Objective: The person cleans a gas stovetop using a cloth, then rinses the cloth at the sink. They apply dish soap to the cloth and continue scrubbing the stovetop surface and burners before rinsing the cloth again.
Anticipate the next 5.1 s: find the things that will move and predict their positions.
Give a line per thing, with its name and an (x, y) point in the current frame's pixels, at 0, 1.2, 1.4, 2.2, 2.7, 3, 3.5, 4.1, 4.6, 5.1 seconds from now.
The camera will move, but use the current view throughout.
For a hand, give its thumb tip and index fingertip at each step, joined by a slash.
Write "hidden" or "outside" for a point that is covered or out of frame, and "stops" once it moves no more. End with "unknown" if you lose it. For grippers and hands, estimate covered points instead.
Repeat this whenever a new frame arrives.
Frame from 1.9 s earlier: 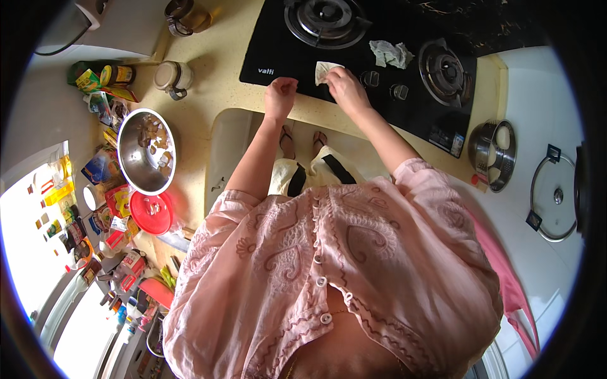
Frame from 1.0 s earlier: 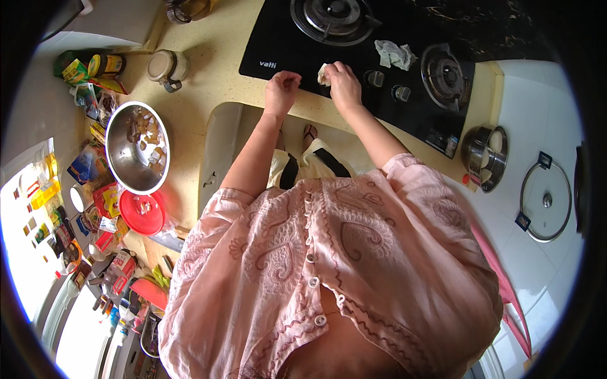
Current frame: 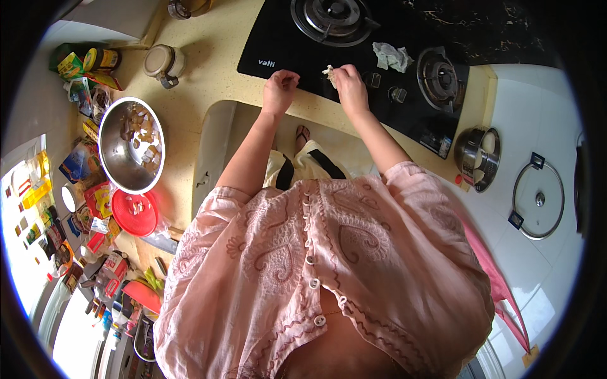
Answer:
crumpled white paper towel: (330, 74) (303, 56) (318, 82) (338, 67) (323, 82) (319, 82) (306, 81) (327, 77) (315, 81) (259, 75)
left hand: (295, 79)/(296, 78) (294, 79)/(295, 78) (286, 78)/(286, 76) (284, 76)/(285, 74) (284, 76)/(285, 75) (285, 77)/(286, 76) (269, 78)/(270, 77) (262, 83)/(262, 84) (245, 91)/(246, 92) (238, 105)/(239, 104)
right hand: (336, 78)/(336, 74) (313, 56)/(309, 56) (328, 82)/(323, 83) (347, 69)/(343, 67) (330, 89)/(327, 85) (324, 86)/(325, 84) (310, 85)/(312, 83) (328, 81)/(328, 75) (316, 84)/(318, 83) (262, 78)/(262, 78)

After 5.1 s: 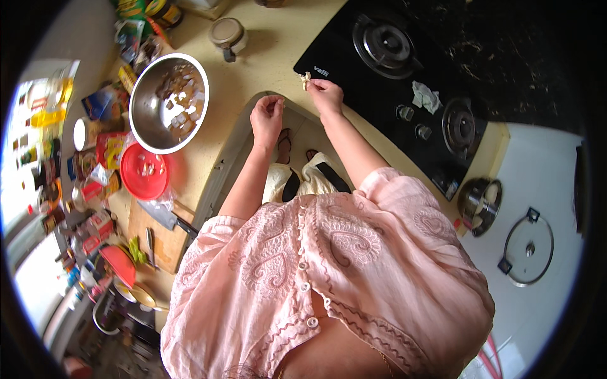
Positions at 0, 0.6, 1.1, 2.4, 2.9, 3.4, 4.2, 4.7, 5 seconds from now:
crumpled white paper towel: (305, 81) (267, 154) (212, 273) hidden hidden hidden hidden hidden hidden
gray-green cleaning cloth: (426, 97) (426, 97) (426, 97) (426, 97) (411, 79) (219, 264) (197, 345) (148, 320) (140, 297)
left hand: (280, 101)/(281, 101) (263, 186)/(263, 183) (222, 289)/(222, 285) (279, 190)/(278, 190) (289, 185)/(288, 185) (220, 272)/(212, 259) (198, 349)/(195, 344) (150, 325)/(147, 319) (140, 299)/(138, 293)
right hand: (307, 84)/(306, 84) (272, 156)/(263, 153) (213, 272)/(214, 270) (392, 98)/(393, 101) (418, 86)/(415, 83) (224, 245)/(220, 243) (187, 333)/(187, 333) (134, 311)/(131, 307) (114, 293)/(110, 288)

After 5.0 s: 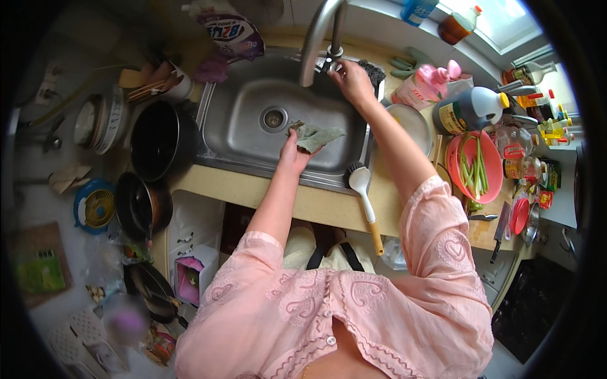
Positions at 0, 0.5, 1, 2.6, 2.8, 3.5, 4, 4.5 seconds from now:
left hand: (290, 130)/(306, 125) (296, 135)/(309, 133) (299, 132)/(311, 131) (308, 138)/(310, 142) (305, 132)/(314, 140) (307, 133)/(314, 138) (301, 127)/(305, 134) (310, 142)/(308, 139)
right hand: (330, 73)/(338, 66) (330, 75)/(333, 74) (323, 86)/(334, 76) (311, 134)/(316, 135) (306, 130)/(312, 137) (306, 131)/(310, 139) (320, 130)/(326, 136) (307, 136)/(313, 139)

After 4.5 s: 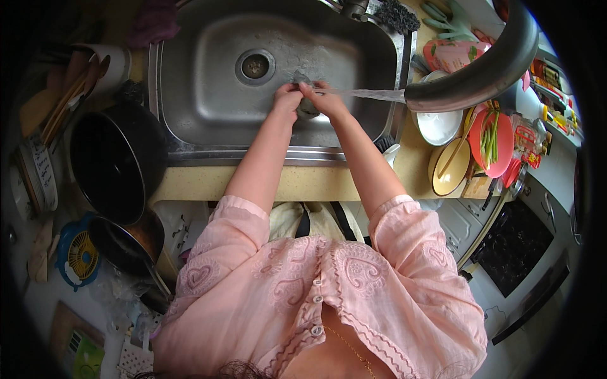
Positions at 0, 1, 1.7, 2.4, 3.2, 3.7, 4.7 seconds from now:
left hand: (307, 89)/(302, 85) (299, 80)/(308, 89) (302, 80)/(307, 87) (289, 81)/(292, 80) (303, 79)/(310, 87) stops
right hand: (306, 85)/(311, 86) (307, 81)/(306, 90) (314, 75)/(314, 83) (311, 80)/(313, 80) (312, 74)/(314, 84) (311, 73)/(312, 82) (302, 87)/(312, 87)

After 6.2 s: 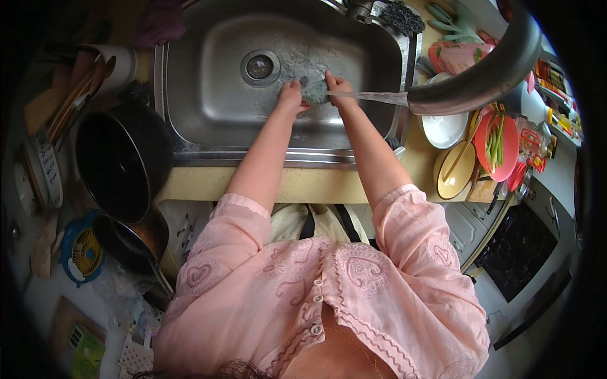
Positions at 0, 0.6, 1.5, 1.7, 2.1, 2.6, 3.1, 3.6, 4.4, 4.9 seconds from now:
gray-green cleaning cloth: (314, 90) (315, 91) (313, 82) (312, 113) (315, 94) (317, 110) (321, 95) (321, 97) (314, 98) (301, 95)
left hand: (299, 80)/(300, 80) (308, 76)/(304, 80) (302, 78)/(313, 85) (309, 82)/(318, 88) (306, 80)/(314, 90) (310, 85)/(320, 87) (304, 87)/(317, 91) (305, 84)/(318, 89) (307, 74)/(314, 79) (293, 76)/(296, 84)
right hand: (323, 74)/(323, 86) (329, 75)/(333, 80) (300, 93)/(303, 102) (312, 84)/(314, 95) (315, 82)/(321, 82) (317, 81)/(318, 91) (337, 22)/(330, 36) outside/(337, 14) (328, 85)/(332, 74) (322, 90)/(319, 95)

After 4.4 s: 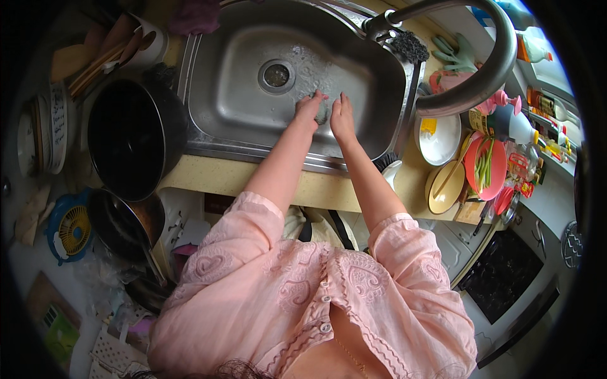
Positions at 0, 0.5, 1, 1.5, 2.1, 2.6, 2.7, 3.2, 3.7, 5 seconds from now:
gray-green cleaning cloth: (322, 112) (310, 107) (306, 106) (299, 109) (296, 122) (378, 204) (394, 224) (431, 280) (457, 275) (485, 240)
left hand: (318, 89)/(324, 94) (306, 89)/(307, 96) (301, 86)/(306, 96) (295, 87)/(296, 97) (303, 95)/(295, 104) (398, 193)/(378, 191) (414, 219)/(398, 210) (432, 288)/(437, 281) (463, 274)/(463, 270) (489, 241)/(495, 239)
right hand: (336, 101)/(340, 92) (330, 105)/(325, 110) (325, 108)/(316, 115) (324, 107)/(314, 115) (309, 119)/(310, 111) (378, 207)/(381, 196) (395, 226)/(398, 217) (429, 280)/(430, 279) (456, 281)/(453, 281) (484, 245)/(485, 244)

